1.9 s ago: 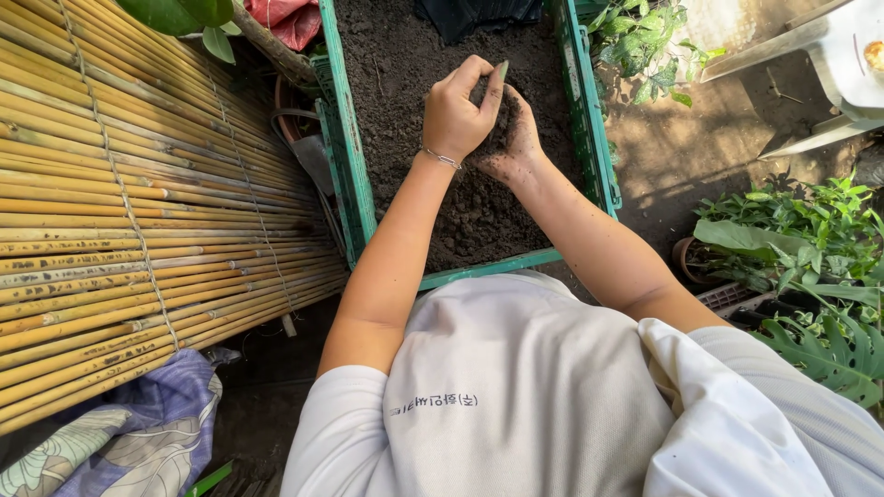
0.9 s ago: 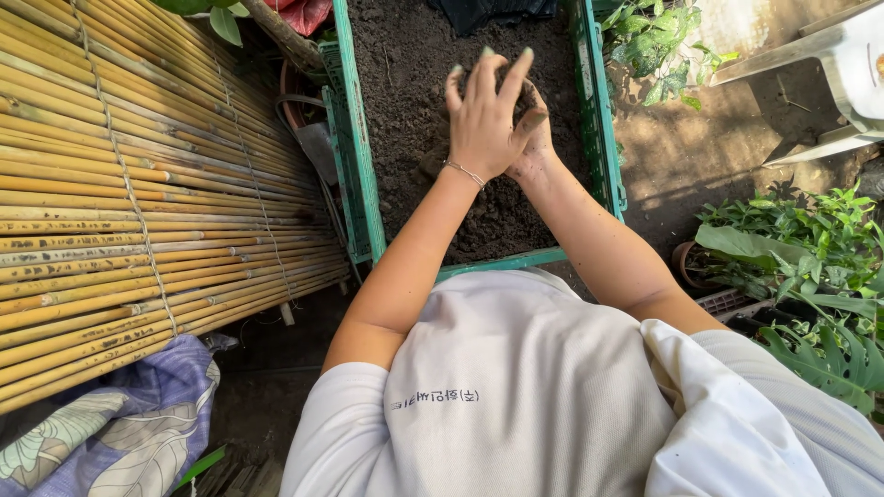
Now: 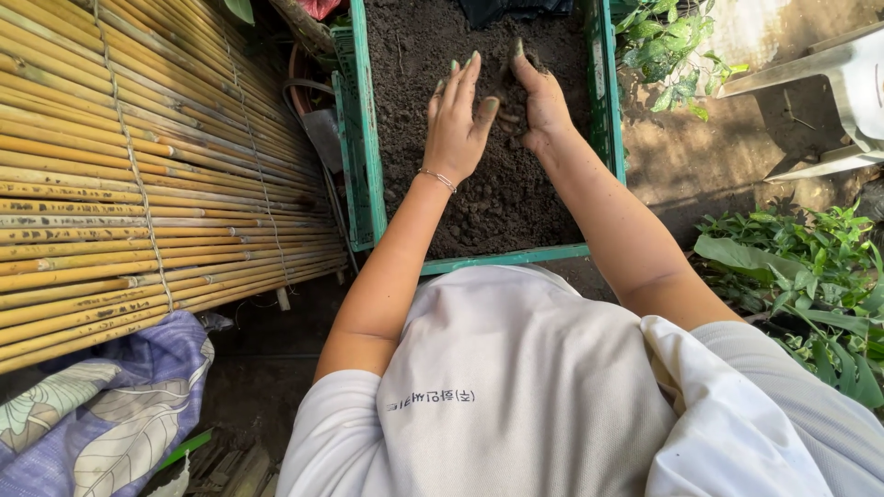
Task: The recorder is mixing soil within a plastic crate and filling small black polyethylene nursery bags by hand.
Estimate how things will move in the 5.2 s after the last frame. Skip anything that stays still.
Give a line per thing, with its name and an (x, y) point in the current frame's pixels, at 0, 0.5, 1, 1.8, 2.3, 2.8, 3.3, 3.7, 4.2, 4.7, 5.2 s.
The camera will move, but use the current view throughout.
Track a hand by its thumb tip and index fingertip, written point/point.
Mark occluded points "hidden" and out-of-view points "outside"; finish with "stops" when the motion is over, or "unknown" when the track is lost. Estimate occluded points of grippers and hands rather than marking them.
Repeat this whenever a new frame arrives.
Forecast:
large dark soil clod: (454, 151) (454, 151) (454, 151) (462, 132) (450, 131) (475, 127) (469, 127) (472, 117) (479, 137) stops
left hand: (492, 104)/(476, 55) (507, 120)/(490, 59) (478, 96)/(472, 85) (480, 154)/(460, 110) (473, 144)/(445, 115) (432, 96)/(473, 101) (439, 99)/(463, 102) (440, 88)/(481, 97) (455, 89)/(488, 94) (470, 97)/(481, 105) (462, 93)/(482, 100)
right hand: (520, 52)/(507, 68) (532, 41)/(503, 63) (503, 61)/(499, 50) (481, 137)/(490, 93) (520, 143)/(526, 126) (532, 69)/(521, 51) (530, 51)/(512, 69) (499, 81)/(495, 73) (470, 173)/(456, 92) (464, 163)/(471, 125) (497, 88)/(503, 76)

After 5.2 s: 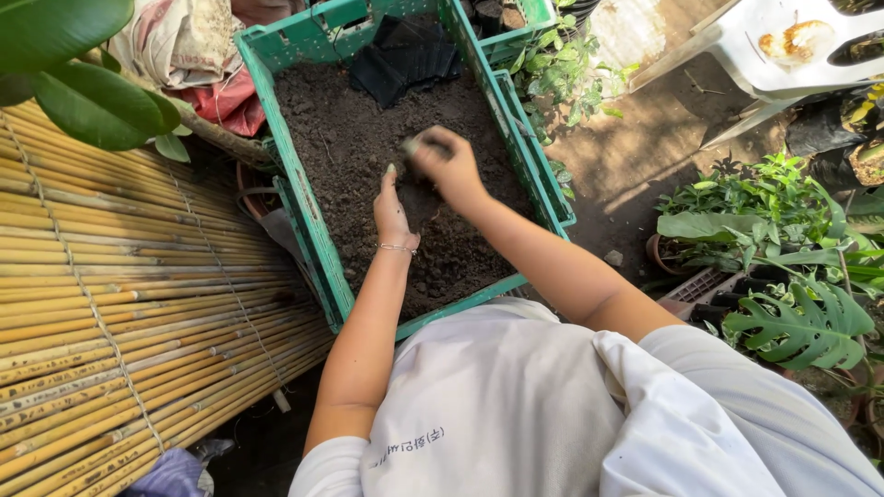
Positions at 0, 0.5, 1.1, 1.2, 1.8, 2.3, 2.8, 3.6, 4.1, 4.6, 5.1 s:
large dark soil clod: (416, 202) hidden hidden hidden hidden (438, 290) stops
left hand: (384, 169)/(405, 168) (377, 152)/(393, 170) (427, 156)/(417, 167) (434, 159)/(422, 168) (431, 158)/(420, 169) (436, 156)/(426, 165) (437, 144)/(426, 151) (353, 159)/(376, 170) (390, 166)/(407, 158) (384, 162)/(411, 151) (386, 164)/(401, 162)
right hand: (407, 160)/(410, 147) (463, 124)/(434, 113) (439, 145)/(407, 165) (437, 147)/(409, 166) (432, 153)/(408, 173) (438, 149)/(418, 164) (420, 160)/(412, 174) (427, 131)/(417, 143) (407, 133)/(395, 117) (393, 165)/(401, 168) (406, 164)/(391, 146)

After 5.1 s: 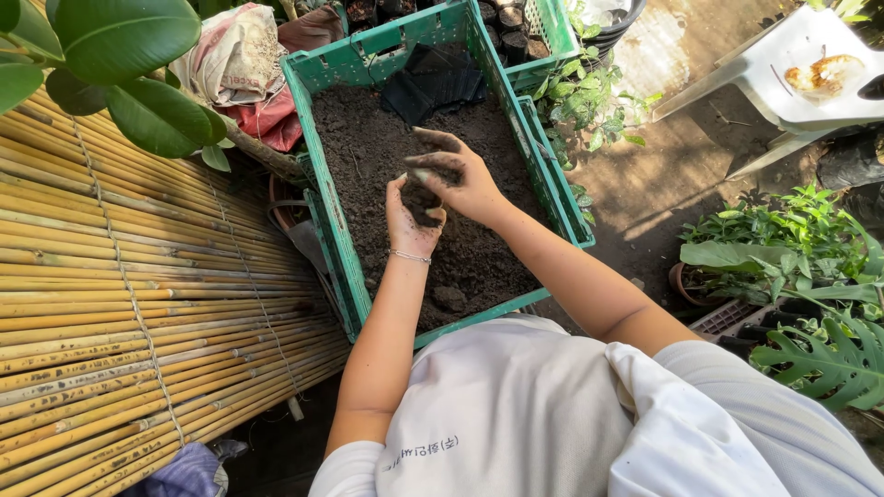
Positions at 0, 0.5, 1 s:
left hand: (403, 175)/(417, 174) (421, 163)/(432, 171) (439, 167)/(429, 186)
right hand: (422, 175)/(408, 158) (441, 154)/(425, 167) (444, 158)/(436, 172)

